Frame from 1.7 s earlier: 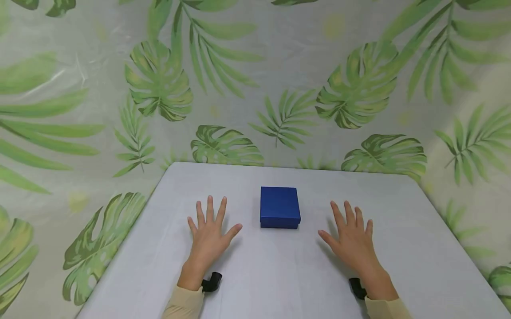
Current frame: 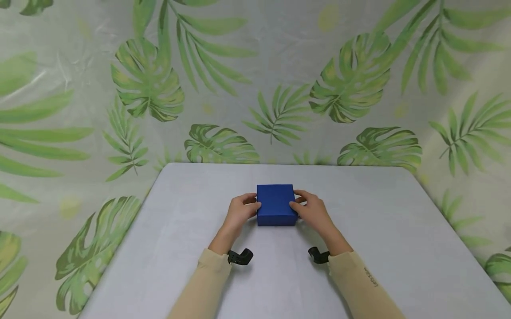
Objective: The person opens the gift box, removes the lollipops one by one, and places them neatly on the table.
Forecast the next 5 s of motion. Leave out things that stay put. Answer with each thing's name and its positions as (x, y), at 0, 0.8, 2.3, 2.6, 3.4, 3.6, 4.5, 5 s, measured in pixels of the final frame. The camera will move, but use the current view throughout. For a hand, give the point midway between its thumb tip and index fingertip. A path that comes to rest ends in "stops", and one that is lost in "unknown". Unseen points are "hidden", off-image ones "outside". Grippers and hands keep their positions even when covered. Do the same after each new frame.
blue gift box lid: (276, 201) (277, 201) (269, 190) (264, 189) (243, 186) (237, 186) (217, 190) (210, 195)
left hand: (262, 198) (263, 199) (254, 184) (249, 183) (229, 181) (225, 180) (202, 182) (192, 192)
right hand: (295, 196) (295, 196) (290, 184) (286, 183) (264, 180) (259, 181) (239, 191) (232, 202)

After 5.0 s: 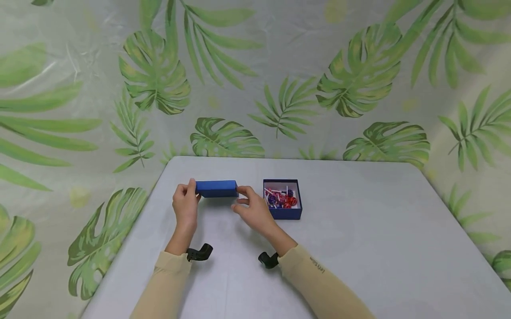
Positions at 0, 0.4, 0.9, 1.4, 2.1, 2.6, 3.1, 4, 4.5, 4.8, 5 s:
blue gift box lid: (216, 189) (218, 194) (219, 202) stops
left hand: (198, 185) (200, 192) (205, 196) (205, 197) (233, 188) (264, 196) (268, 199) stops
right hand: (238, 195) (237, 201) (238, 207) (238, 206) (251, 197) (274, 191) (279, 195) (280, 193) (284, 187) (287, 184) (291, 182)

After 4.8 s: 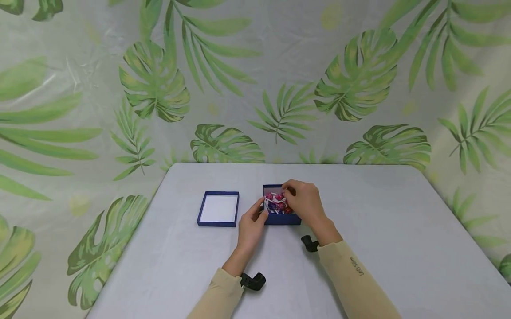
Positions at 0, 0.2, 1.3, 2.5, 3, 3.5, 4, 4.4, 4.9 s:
pink lollipop: (279, 197) (282, 195) (299, 189) (306, 199) stops
right hand: (287, 189) (290, 187) (309, 181) (319, 189) (322, 192) stops

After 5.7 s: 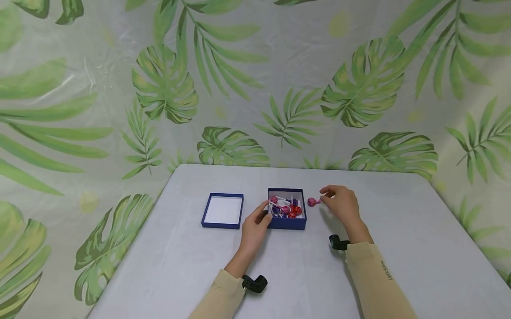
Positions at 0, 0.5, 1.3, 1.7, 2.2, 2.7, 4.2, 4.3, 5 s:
pink lollipop: (286, 210) (286, 210) hidden hidden hidden hidden (294, 198) (296, 197) (313, 198)
right hand: (324, 194) (315, 192) (278, 202) (277, 202) (276, 204) (282, 199) (303, 191) (305, 190) (324, 190)

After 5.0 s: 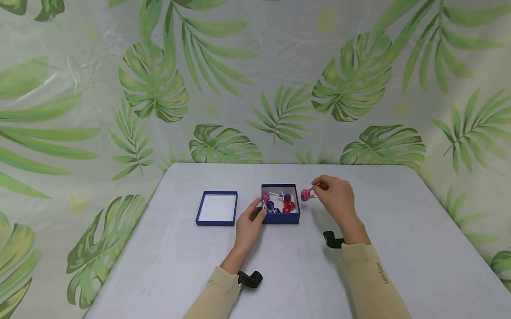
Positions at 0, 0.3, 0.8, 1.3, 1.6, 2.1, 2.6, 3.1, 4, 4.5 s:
pink lollipop: (306, 193) (307, 197) (308, 202) (309, 202) (310, 203) (309, 205) stops
right hand: (316, 185) (318, 188) (319, 193) (322, 196) (325, 201) (323, 203) (320, 205) (320, 206) (310, 193) (293, 190)

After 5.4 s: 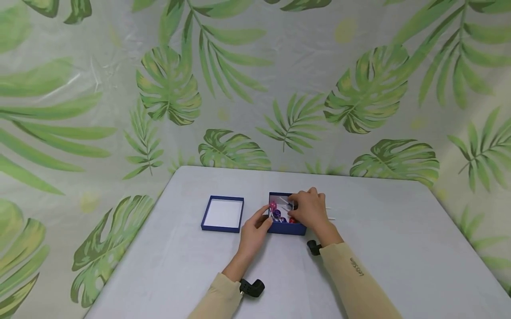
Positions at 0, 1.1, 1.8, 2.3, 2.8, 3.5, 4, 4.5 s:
red lollipop: (292, 221) hidden (296, 215) (298, 210) (309, 209) (319, 218) (315, 226) (316, 228)
right hand: (291, 206) (296, 210) (301, 204) (305, 200) (316, 200) (328, 208) (326, 216) (329, 219)

